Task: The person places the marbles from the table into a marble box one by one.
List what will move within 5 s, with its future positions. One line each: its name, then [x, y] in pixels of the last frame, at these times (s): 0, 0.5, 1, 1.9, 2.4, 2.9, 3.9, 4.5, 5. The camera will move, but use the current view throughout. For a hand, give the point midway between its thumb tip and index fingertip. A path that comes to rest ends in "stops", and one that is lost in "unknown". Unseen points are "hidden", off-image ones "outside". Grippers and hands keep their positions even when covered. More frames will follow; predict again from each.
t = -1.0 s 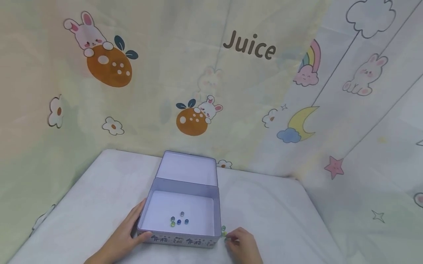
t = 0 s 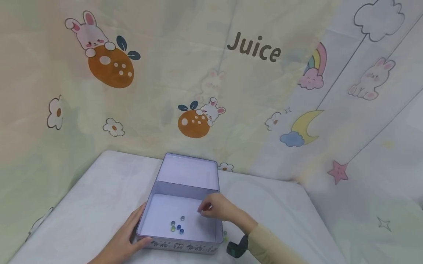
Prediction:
dark green glass marble: [200, 213] [185, 218] [184, 223] stops
yellow-green glass marble: [225, 239] [225, 239] [225, 239] [226, 238] [220, 209] [187, 215] [187, 224] stops
green glass marble: [225, 234] [225, 234] [225, 234] [225, 234] [225, 234] [225, 233] [226, 232] [226, 215] [182, 213]
right hand: [201, 215] [187, 221] [229, 219] [228, 243] [222, 213] [190, 216] [226, 235] [226, 219] [184, 213]

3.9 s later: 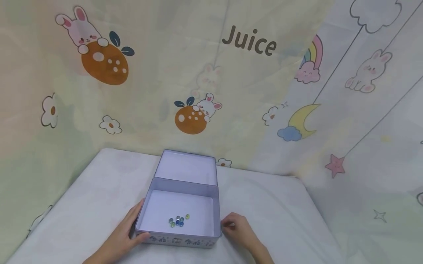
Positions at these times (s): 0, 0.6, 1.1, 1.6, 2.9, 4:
green glass marble: [223, 226] [223, 210] [180, 209] [181, 213] [181, 213] hidden
green glass marble: hidden hidden hidden hidden [213, 198] [179, 211]
right hand: [224, 229] [224, 214] [182, 208] [190, 205] [213, 202] [228, 207]

